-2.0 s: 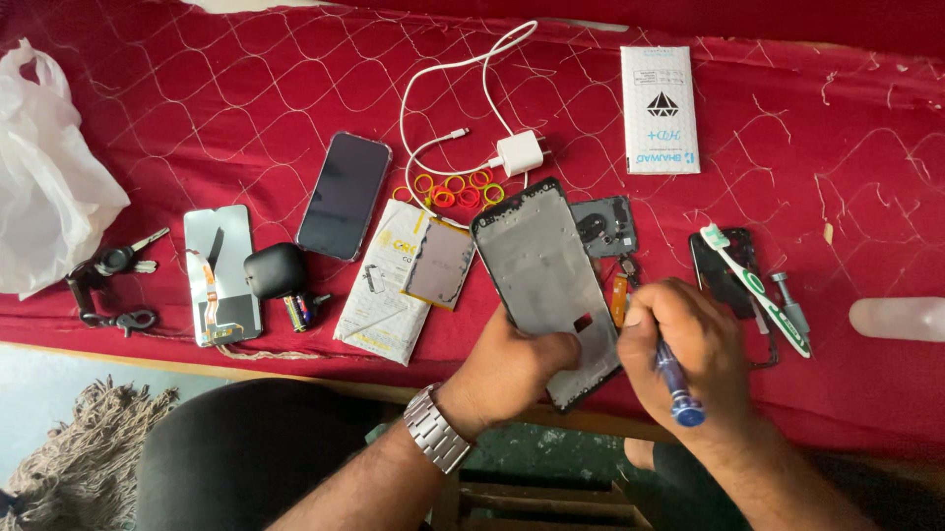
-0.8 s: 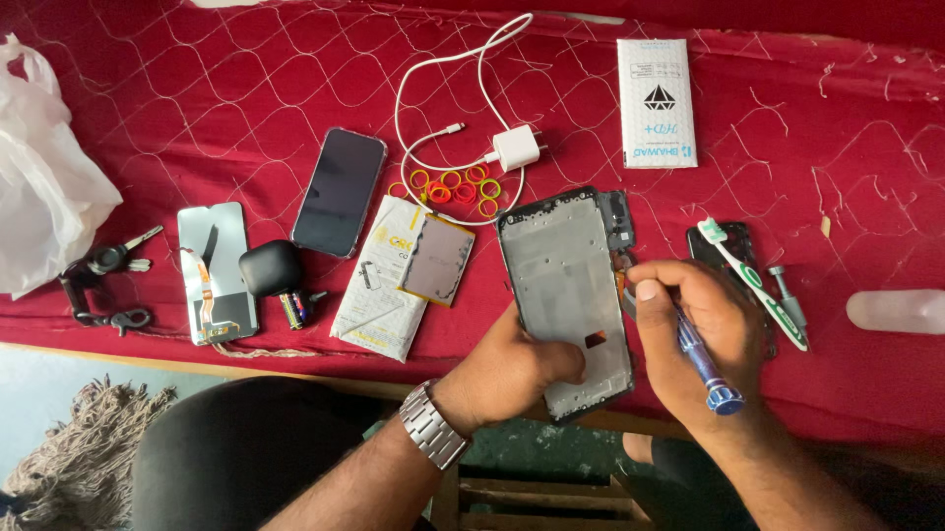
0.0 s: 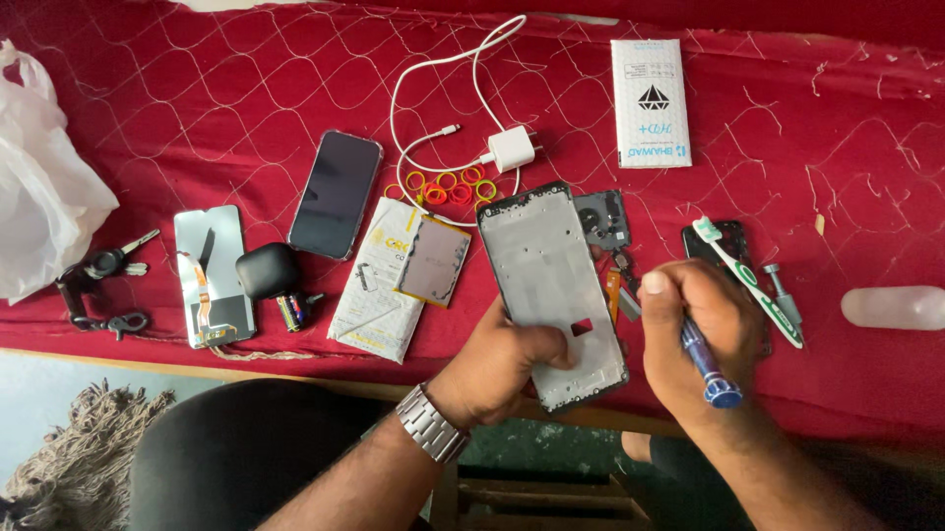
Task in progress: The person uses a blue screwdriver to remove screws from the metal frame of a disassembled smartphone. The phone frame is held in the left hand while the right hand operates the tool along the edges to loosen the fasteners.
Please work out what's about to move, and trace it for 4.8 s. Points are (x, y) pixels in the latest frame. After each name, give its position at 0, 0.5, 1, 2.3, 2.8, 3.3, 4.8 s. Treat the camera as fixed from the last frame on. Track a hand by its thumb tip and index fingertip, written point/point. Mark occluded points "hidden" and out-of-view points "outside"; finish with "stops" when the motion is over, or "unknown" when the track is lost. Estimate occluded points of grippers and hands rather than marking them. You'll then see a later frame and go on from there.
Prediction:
metal smartphone frame: (554, 298) (558, 306) (563, 310) (525, 286) (531, 294) (533, 295) (551, 307)
blue screwdriver: (695, 342) (649, 342) (653, 333) (632, 350) (619, 352) (620, 356) (677, 340)
left hand: (563, 353)/(583, 302) (569, 364)/(592, 322) (572, 364)/(588, 318) (543, 346)/(570, 242) (554, 353)/(581, 254) (556, 357)/(587, 256) (544, 371)/(578, 291)
right hand: (645, 278)/(644, 279) (609, 291)/(612, 287) (606, 293)/(614, 289) (600, 336)/(621, 308) (590, 313)/(611, 314) (587, 316)/(612, 316) (637, 296)/(658, 282)

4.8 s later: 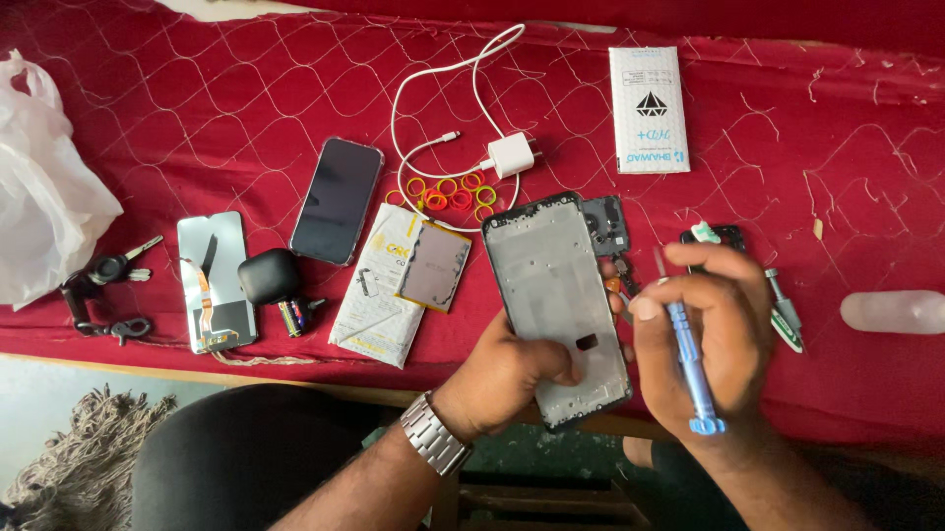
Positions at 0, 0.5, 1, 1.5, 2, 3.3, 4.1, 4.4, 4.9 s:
metal smartphone frame: (557, 310) (572, 318) (573, 325) (585, 334) (578, 322) (594, 393) (574, 356) stops
blue screwdriver: (684, 344) (664, 337) (656, 330) (735, 311) (728, 325) (751, 296) (650, 357) stops
left hand: (549, 373)/(584, 294) (576, 379)/(590, 336) (574, 382)/(590, 325) (565, 399)/(630, 310) (553, 288)/(621, 303) (593, 334)/(618, 268) (559, 326)/(576, 238) stops
right hand: (643, 300)/(664, 286) (618, 291)/(625, 302) (618, 292)/(624, 278) (718, 253)/(690, 248) (725, 271)/(670, 249) (766, 263)/(708, 254) (620, 346)/(655, 326) (622, 341)/(666, 332) (618, 339)/(667, 341)

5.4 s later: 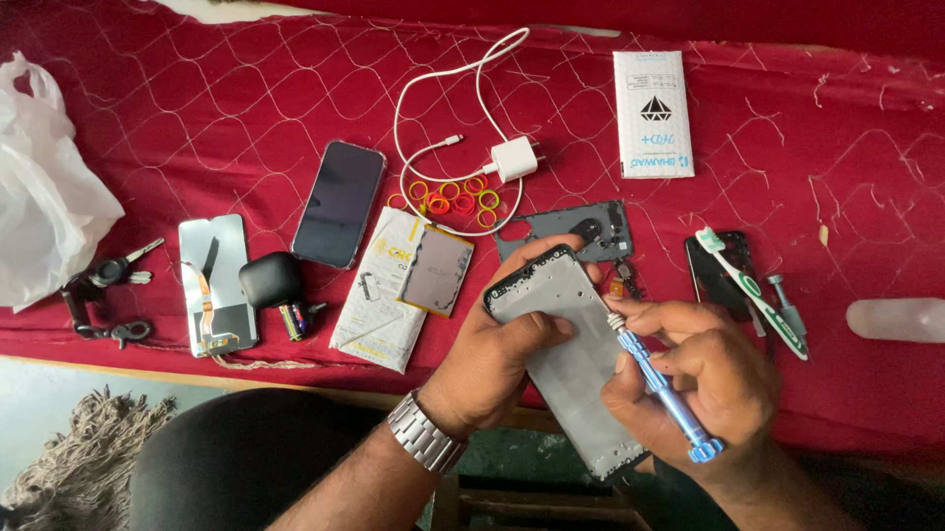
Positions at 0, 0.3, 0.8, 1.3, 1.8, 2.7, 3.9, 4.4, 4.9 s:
metal smartphone frame: (574, 361) (574, 362) (570, 360) (574, 366) (573, 375) (576, 377) (579, 375) (574, 377) (574, 387)
blue screwdriver: (651, 373) (652, 376) (633, 365) (632, 367) (627, 356) (632, 358) (626, 364) (626, 367) (644, 365)
left hand: (557, 334)/(574, 244) (555, 329)/(572, 242) (552, 331)/(570, 243) (563, 338)/(582, 253) (561, 341)/(584, 261) (562, 343)/(588, 266) (571, 345)/(588, 263) (566, 348)/(587, 266) (561, 355)/(603, 275)
right hand: (617, 349)/(670, 353) (619, 350)/(671, 353) (597, 343)/(648, 351) (600, 343)/(654, 348) (595, 334)/(644, 339) (596, 329)/(648, 339) (612, 339)/(638, 346) (604, 339)/(639, 346) (606, 334)/(657, 341)

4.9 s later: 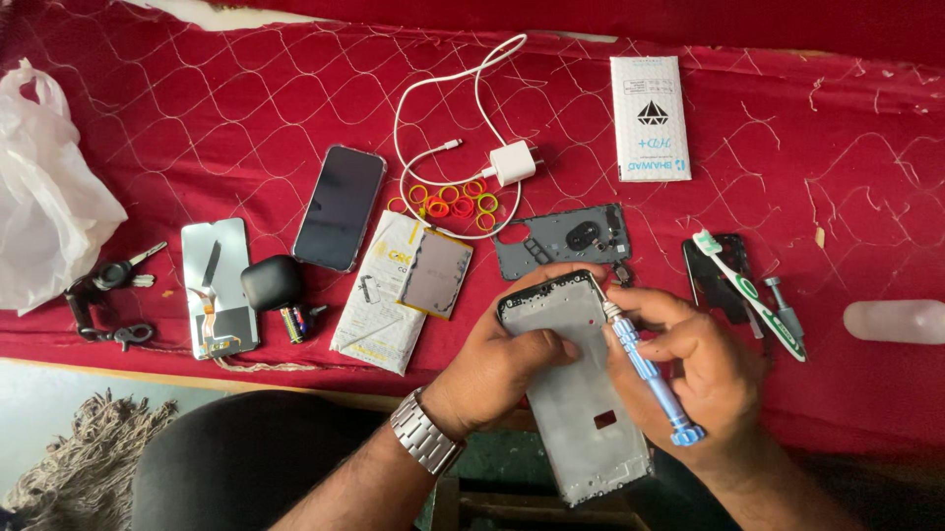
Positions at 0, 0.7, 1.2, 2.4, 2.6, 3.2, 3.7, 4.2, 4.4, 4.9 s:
metal smartphone frame: (574, 386) (581, 382) (581, 381) (583, 389) (584, 389) (582, 403) (559, 395) (567, 408) (566, 405) (561, 398)
blue screwdriver: (644, 364) (645, 365) (648, 369) (651, 373) (650, 371) (692, 373) (643, 361) (672, 353) (697, 345) (626, 358)
left hand: (561, 355)/(602, 276) (571, 354)/(600, 270) (568, 351)/(596, 268) (567, 360)/(600, 272) (568, 362)/(604, 277) (562, 366)/(610, 279) (564, 370)/(591, 275) (566, 360)/(597, 275) (556, 359)/(593, 269) (569, 372)/(588, 277)
right hand: (606, 334)/(657, 341) (607, 336)/(659, 340) (608, 340)/(666, 346) (610, 343)/(670, 347) (609, 335)/(669, 347) (651, 335)/(700, 331) (605, 310)/(615, 297) (644, 295)/(643, 300) (649, 285)/(648, 295) (602, 330)/(617, 317)

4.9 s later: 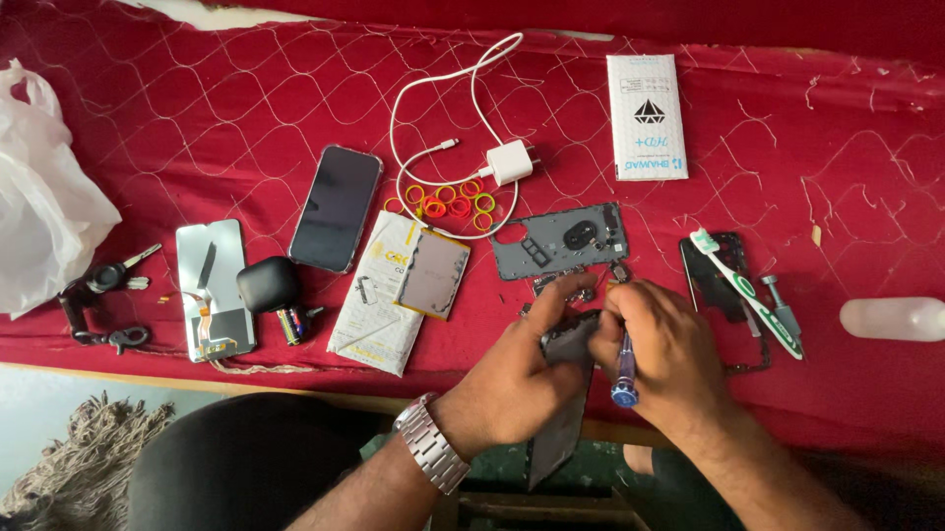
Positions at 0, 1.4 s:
metal smartphone frame: (561, 398) (572, 420)
blue screwdriver: (626, 358) (686, 355)
left hand: (569, 373)/(587, 278) (570, 373)/(607, 277)
right hand: (601, 330)/(617, 318) (624, 318)/(626, 297)

